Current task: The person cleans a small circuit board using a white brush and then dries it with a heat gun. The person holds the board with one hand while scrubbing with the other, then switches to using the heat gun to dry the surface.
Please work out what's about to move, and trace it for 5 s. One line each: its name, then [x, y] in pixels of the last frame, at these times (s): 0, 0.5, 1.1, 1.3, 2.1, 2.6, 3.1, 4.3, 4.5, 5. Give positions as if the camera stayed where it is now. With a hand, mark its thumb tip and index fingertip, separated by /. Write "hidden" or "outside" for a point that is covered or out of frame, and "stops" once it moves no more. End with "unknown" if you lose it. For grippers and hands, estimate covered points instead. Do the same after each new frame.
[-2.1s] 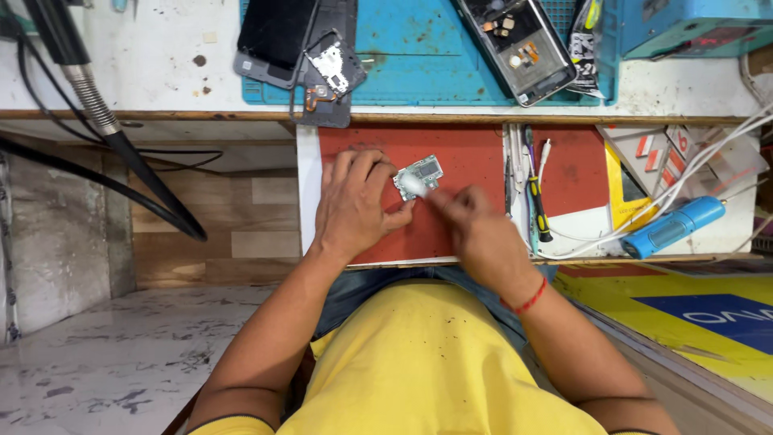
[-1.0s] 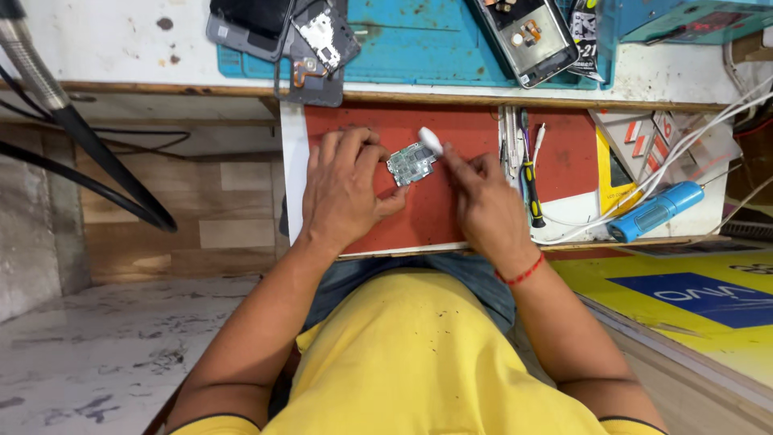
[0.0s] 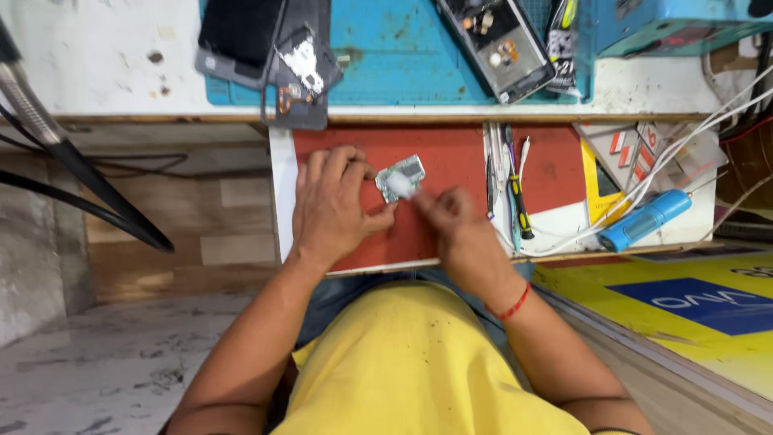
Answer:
white and purple toothbrush: [423, 202] [413, 205] [430, 206] [415, 218] [421, 206] [415, 213] [415, 208] [438, 186] [435, 192] [434, 192]
right hand: [449, 227]/[418, 194] [440, 232]/[410, 199] [450, 227]/[421, 197] [437, 233]/[405, 203] [446, 224]/[413, 194] [439, 226]/[409, 198] [435, 222]/[409, 194] [451, 209]/[428, 177] [443, 211]/[426, 180] [442, 211]/[424, 185]

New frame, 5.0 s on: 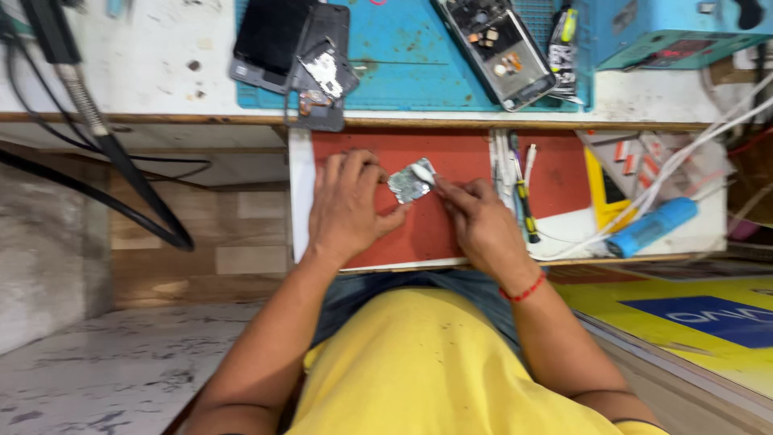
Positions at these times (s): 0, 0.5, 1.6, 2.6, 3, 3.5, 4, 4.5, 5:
white and purple toothbrush: [443, 191] [452, 184] [428, 207] [431, 200] [436, 189] [425, 202] [426, 202] [427, 204] [441, 200]
right hand: [451, 209]/[434, 183] [461, 206]/[446, 177] [443, 220]/[422, 193] [451, 217]/[424, 189] [459, 211]/[428, 175] [453, 223]/[418, 191] [445, 217]/[414, 189] [446, 216]/[414, 189] [456, 212]/[424, 182]

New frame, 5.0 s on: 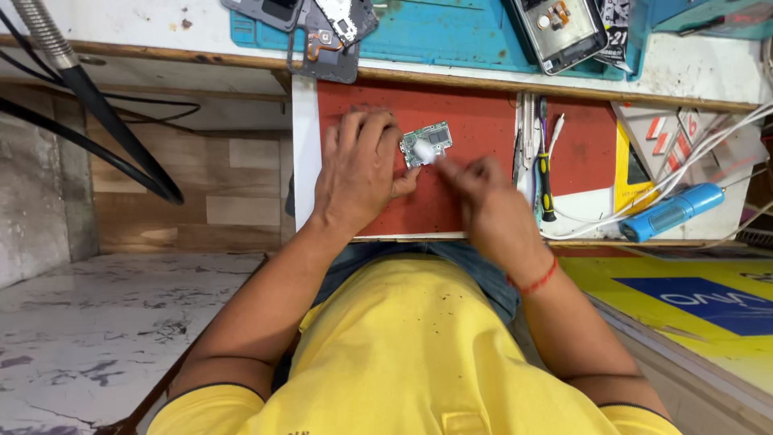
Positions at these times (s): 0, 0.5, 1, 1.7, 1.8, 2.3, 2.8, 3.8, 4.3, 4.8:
white and purple toothbrush: [449, 169] [541, 160] [533, 159] [546, 177] stops
black heat gun with hose: hidden hidden outside [497, 178] [464, 171] [359, 202] [350, 206] [345, 195] [341, 187] [337, 176]
yellow and black screwdriver: [545, 176] [548, 170] [552, 164] [570, 176] stops
left hand: [408, 172]/[394, 130] [381, 162]/[365, 138] outside [381, 208]/[361, 185] [406, 228]/[377, 209] [331, 170]/[339, 150] [359, 183]/[362, 158] [360, 175]/[363, 157] [363, 177]/[363, 152] [360, 169]/[361, 146]
right hand: [465, 183]/[434, 147] [525, 165]/[540, 143] [520, 187]/[537, 169] [425, 203]/[443, 164] [418, 204]/[438, 169] [425, 192]/[455, 147] [454, 164]/[448, 133] [449, 158]/[444, 128] stops

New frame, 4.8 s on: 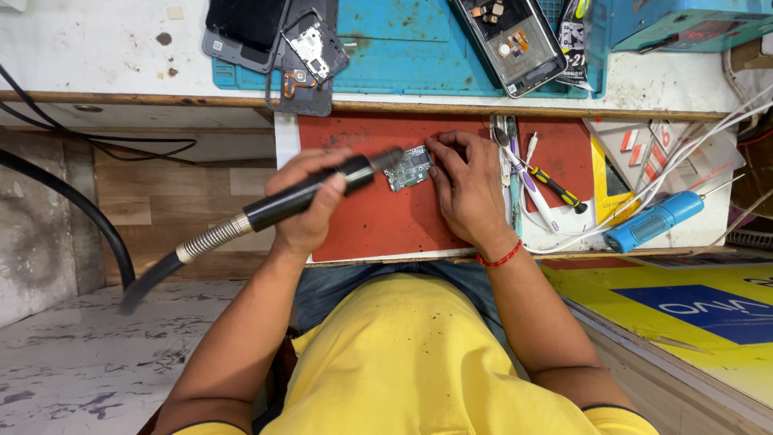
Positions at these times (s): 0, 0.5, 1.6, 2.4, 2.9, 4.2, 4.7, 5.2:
black heat gun with hose: [316, 190] [315, 189] [318, 192] [319, 197] [306, 205] [310, 209] [300, 200] [297, 207]
left hand: [346, 185]/[347, 164] [345, 184]/[347, 166] [344, 182]/[345, 161] [342, 187]/[340, 168] [336, 190]/[332, 172] [337, 198]/[333, 178] [333, 190]/[327, 171] [328, 195]/[324, 176]
right hand: [433, 169]/[429, 142] [430, 170]/[427, 141] [427, 166]/[412, 135] [419, 159]/[403, 128] [415, 165]/[403, 138] stops

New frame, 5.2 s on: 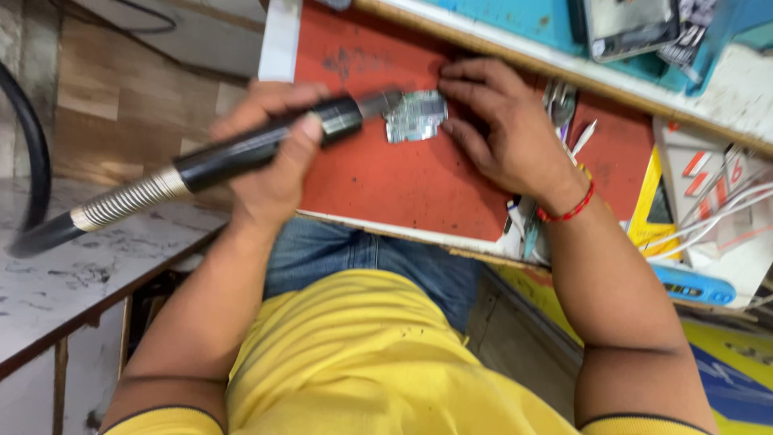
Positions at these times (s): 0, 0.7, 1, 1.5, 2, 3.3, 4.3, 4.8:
black heat gun with hose: [278, 141] [315, 149] [281, 142] [283, 139] [290, 157] [297, 147] [311, 158] [299, 153]
left hand: [326, 137]/[326, 109] [361, 153]/[353, 110] [331, 131]/[329, 104] [333, 135]/[328, 105] [338, 147]/[335, 120] [347, 139]/[339, 109] [355, 145]/[348, 110] [345, 148]/[339, 117]

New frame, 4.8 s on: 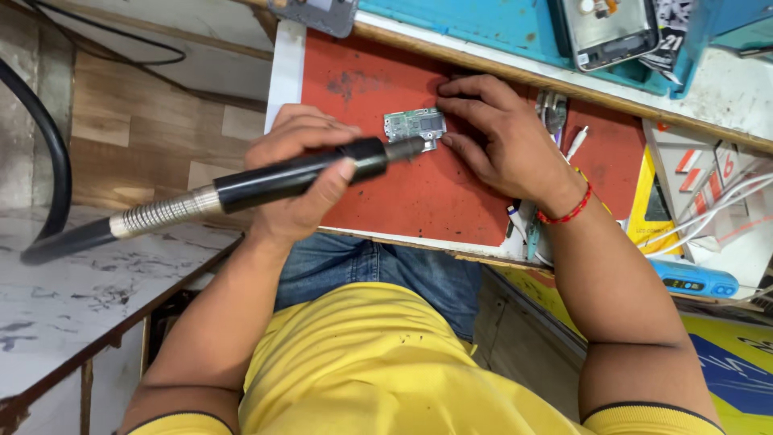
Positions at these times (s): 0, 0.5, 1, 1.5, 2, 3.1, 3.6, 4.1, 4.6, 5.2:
black heat gun with hose: [309, 173] [310, 169] [304, 164] [298, 160] [310, 175] [294, 172] [301, 169] [309, 182] [318, 190] [299, 166]
left hand: [352, 166]/[345, 137] [350, 162]/[345, 134] [350, 160]/[345, 133] [344, 154]/[336, 126] [357, 166]/[349, 140] [343, 164]/[333, 138] [347, 164]/[339, 136] [351, 169]/[344, 143] [360, 182]/[351, 151] [343, 161]/[336, 135]

